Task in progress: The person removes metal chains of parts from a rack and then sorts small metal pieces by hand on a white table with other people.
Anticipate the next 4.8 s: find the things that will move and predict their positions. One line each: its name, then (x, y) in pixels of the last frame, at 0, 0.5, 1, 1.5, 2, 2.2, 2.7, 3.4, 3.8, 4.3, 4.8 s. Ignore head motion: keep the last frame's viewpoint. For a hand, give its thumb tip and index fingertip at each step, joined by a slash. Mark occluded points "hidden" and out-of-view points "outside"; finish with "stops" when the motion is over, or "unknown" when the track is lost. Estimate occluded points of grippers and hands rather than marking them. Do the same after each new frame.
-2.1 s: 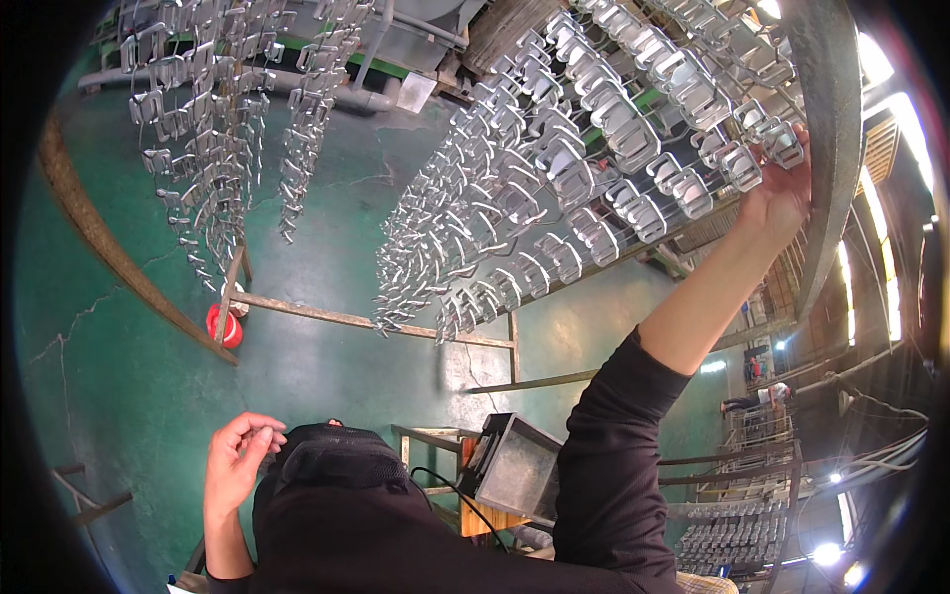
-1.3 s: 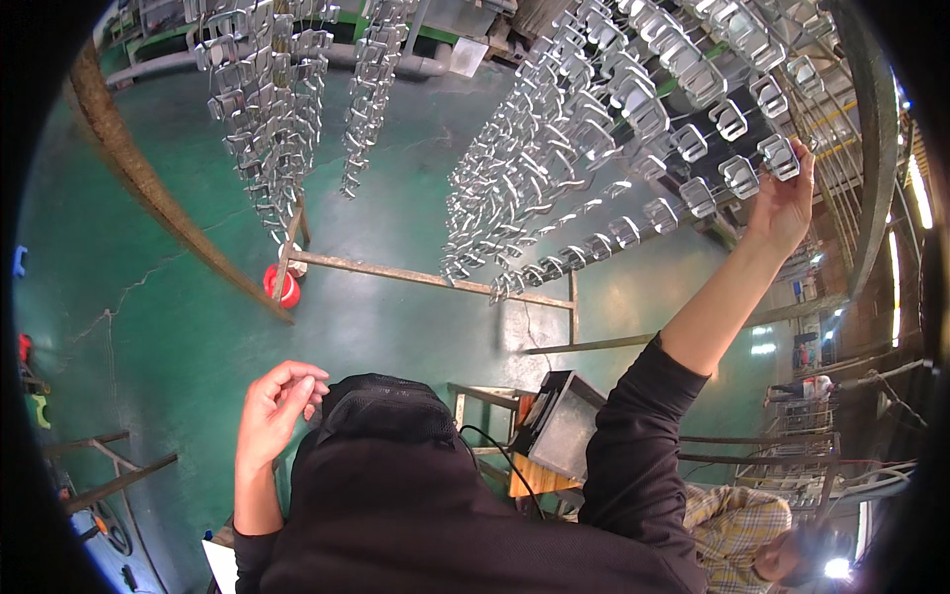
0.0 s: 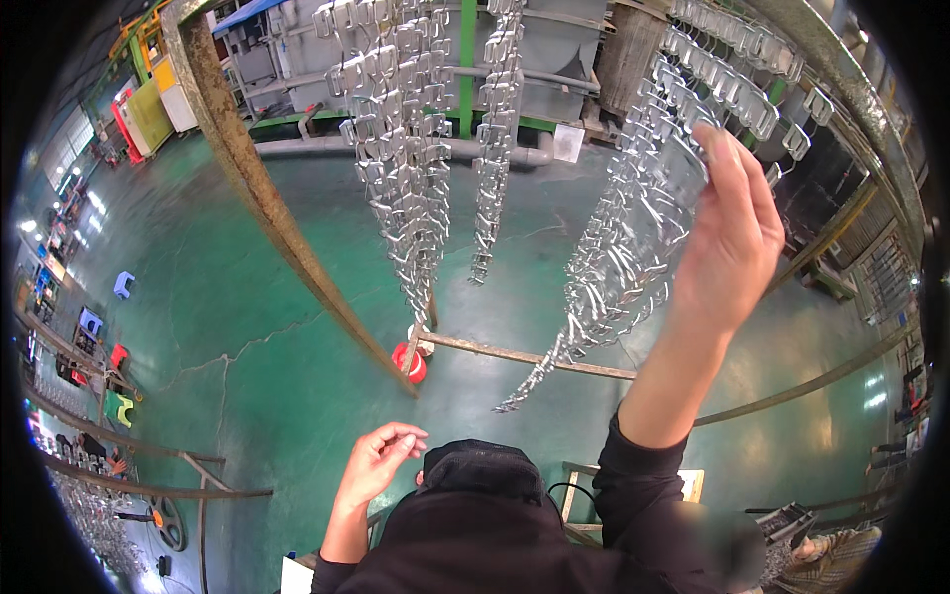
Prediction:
chain of silver metal parts: (601, 290) (517, 198) (538, 176) (547, 165) (540, 155) (543, 163) (553, 190) (542, 195) (547, 181) (547, 155) (540, 73)
chain of silver metal parts: hidden hidden hidden hidden hidden hidden (509, 133) (500, 151) (493, 159) (504, 142) (487, 236)
left hand: (413, 439)/(423, 438) (393, 443)/(402, 442) (484, 6)/outside outside outside outside outside outside outside outside (493, 106)/(488, 92)
right hand: (726, 153)/(715, 125) (589, 31)/(578, 25) (570, 47)/(565, 45) (577, 43)/(571, 43) (579, 39)/(574, 36) (580, 35)/(576, 35) (600, 22)/(593, 18) (598, 10)/(591, 7) (601, 0)/outside outside outside

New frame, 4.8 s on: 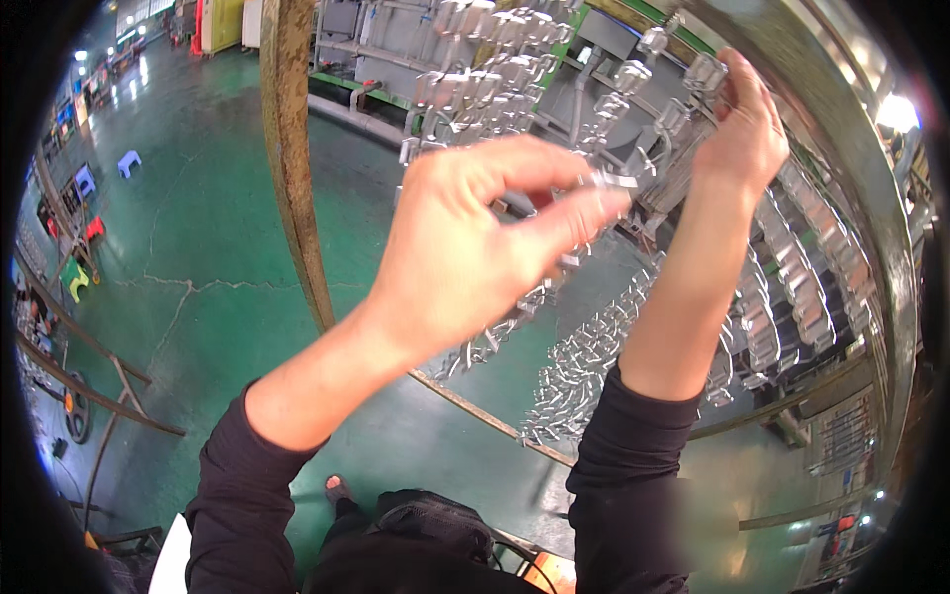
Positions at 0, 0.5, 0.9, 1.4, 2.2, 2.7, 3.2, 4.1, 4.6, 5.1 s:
chain of silver metal parts: (631, 174) (596, 179) (582, 168) (574, 177) (570, 170) (570, 183) (580, 231) stops
chain of silver metal parts: (512, 319) (522, 405) (499, 417) (484, 412) (445, 413) (423, 422) (371, 409) (331, 412) (325, 427) (286, 414)
chain of silver metal parts: (753, 382) (753, 382) (753, 382) (753, 382) (753, 382) (753, 382) (753, 382) (717, 387) (669, 436) (601, 475)
left hand: (601, 215)/(598, 193) (524, 386)/(527, 356) (490, 398)/(492, 368) (463, 396)/(463, 368) (417, 408)/(423, 381) (417, 416)/(419, 388) (357, 410)/(361, 389) (313, 414)/(316, 399) (301, 427)/(305, 411) (252, 408)/(263, 391)
right hand: (742, 61)/(738, 51) (728, 28)/(717, 30) (712, 17)/(709, 20) (714, 21)/(706, 23) (707, 29)/(708, 31) (701, 26)/(705, 24) (803, 439)/(810, 413) (885, 308)/(887, 297) (787, 404)/(788, 393) (702, 461)/(703, 452)

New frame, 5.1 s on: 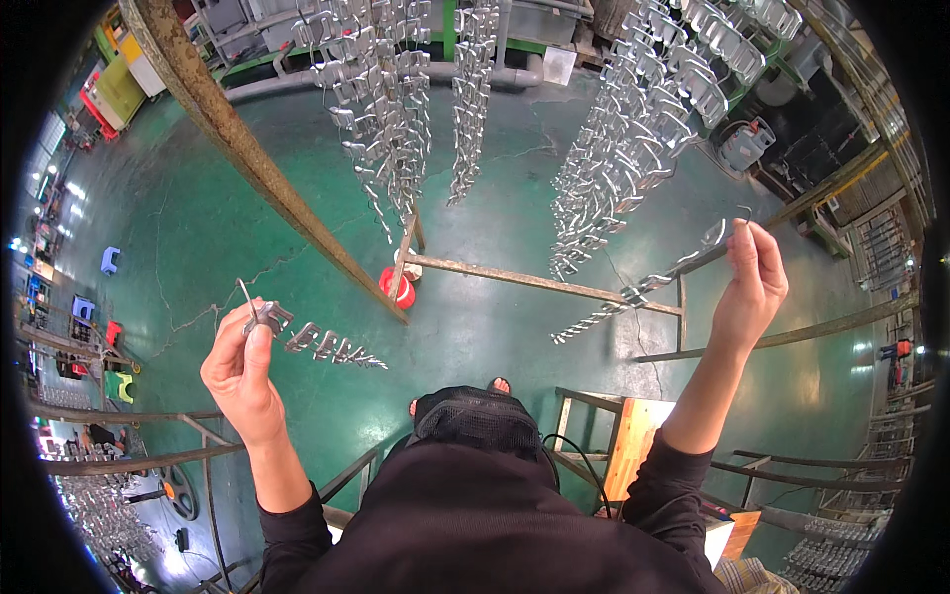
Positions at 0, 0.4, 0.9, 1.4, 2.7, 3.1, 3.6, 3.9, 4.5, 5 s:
chain of silver metal parts: (315, 342) (318, 353) (296, 385) (283, 330) (330, 347) (347, 372) (370, 381) (384, 394) stops
chain of silver metal parts: (647, 285) (582, 243) (507, 61) (519, 34) (473, 41) stops
left hand: (258, 332)/(263, 313) (275, 345)/(273, 330) (293, 370)/(283, 360) (295, 355)/(283, 341) (309, 351)/(307, 340) (321, 362)/(317, 350) (341, 383)/(340, 371) (350, 389)/(350, 379) (367, 394)/(358, 381) (369, 391)/(358, 379)
right hand: (742, 230)/(740, 222) (695, 99)/(688, 90) outside unknown

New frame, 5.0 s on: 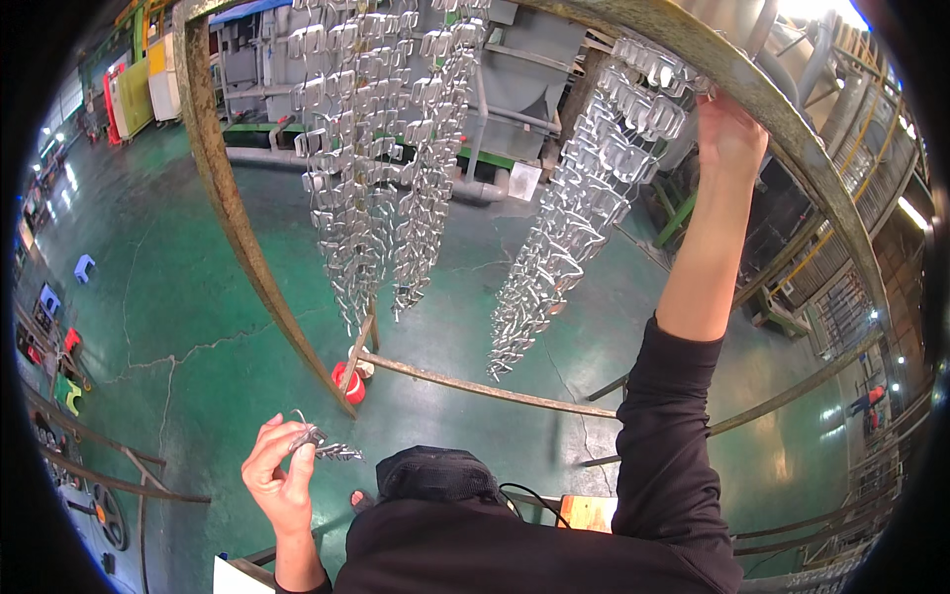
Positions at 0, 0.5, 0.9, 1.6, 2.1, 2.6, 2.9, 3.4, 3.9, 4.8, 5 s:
chain of silver metal parts: (330, 448) (325, 447) (315, 440) (306, 451) (282, 434) (274, 398) (268, 385) (270, 378) (287, 368) (316, 351) (330, 342)
chain of silver metal parts: (597, 223) (603, 268) (595, 312) (468, 235) (429, 160) (426, 157) (425, 152) (420, 155) (421, 160) hidden hidden
left hand: (313, 446)/(306, 435) (303, 440)/(298, 429) (285, 439)/(287, 425) (283, 444)/(277, 436) (262, 421)/(259, 411) (245, 381)/(244, 371) (242, 373)/(242, 364) (245, 363)/(245, 352) unknown
right hand: (738, 81)/(747, 65) (715, 139)/(708, 127) (707, 186)/(701, 170) (534, 82)/(529, 69) (479, 25)/(492, 14) outside outside outside outside (712, 95)/(703, 81) (696, 78)/(687, 65)

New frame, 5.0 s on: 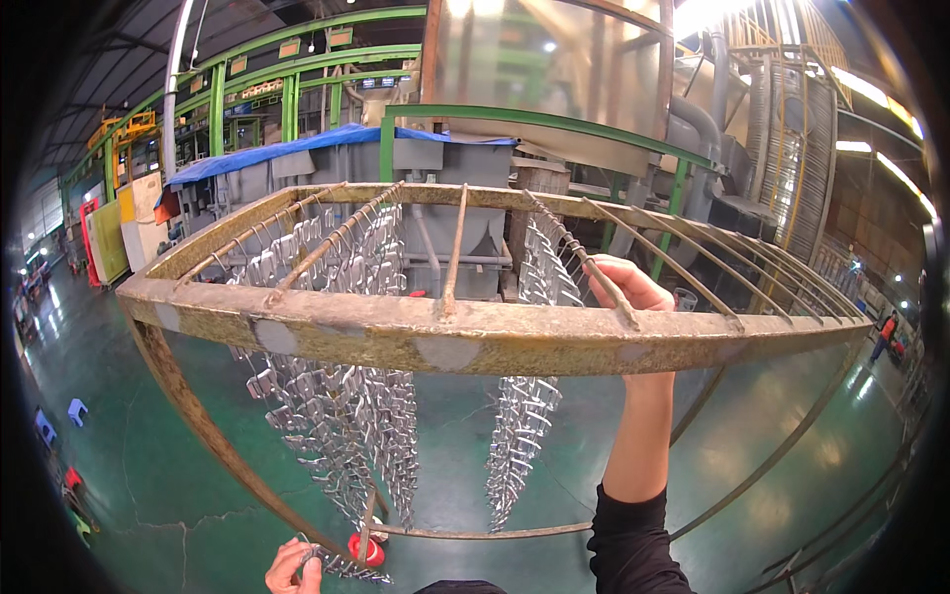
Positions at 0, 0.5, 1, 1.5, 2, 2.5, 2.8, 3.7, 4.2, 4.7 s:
chain of silver metal parts: (344, 566) (357, 570) (357, 558) (374, 568) (391, 578) (407, 584) (399, 589) outside (293, 583) (296, 583)
chain of silver metal parts: hidden (530, 414) (530, 414) (534, 420) (540, 418) (551, 413) (564, 422) (427, 462) (371, 408) (362, 416)
right hand: (605, 288)/(596, 262) (588, 278)/(586, 265) (573, 285)/(581, 275) (572, 282)/(574, 274) (579, 277)/(572, 275) (608, 313)/(610, 294) (613, 360)/(609, 349) (443, 378)/(443, 367) (379, 312)/(390, 286) (342, 275)/(343, 272)

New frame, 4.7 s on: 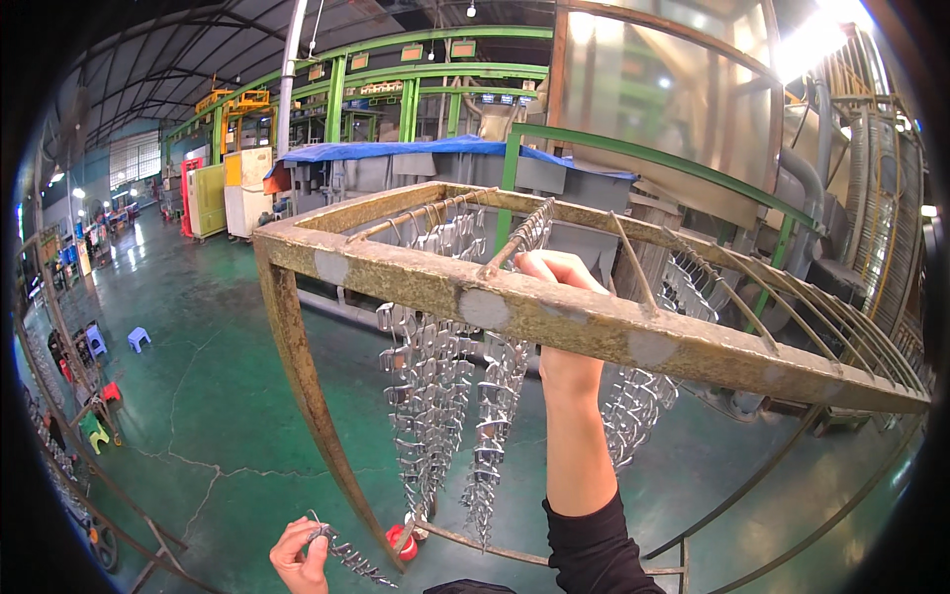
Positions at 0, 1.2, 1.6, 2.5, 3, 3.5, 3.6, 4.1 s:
chain of silver metal parts: (350, 557) (368, 556) (391, 571) (390, 585) (460, 592) (492, 576) (495, 573) (505, 558)
chain of silver metal parts: (496, 408) (485, 440) hidden hidden hidden hidden hidden hidden
left hand: (319, 538)/(319, 528) (341, 540)/(342, 528) (346, 554)/(353, 542) (360, 573)/(364, 565) (426, 587)/(426, 576) (457, 569)/(456, 555) (460, 565)/(459, 550) (474, 555)/(471, 541)
right hand: (526, 269)/(524, 267) (578, 338)/(576, 313) outside outside (754, 349)/(747, 332) (707, 298)/(705, 290) (705, 294)/(704, 286) (704, 294)/(702, 282)

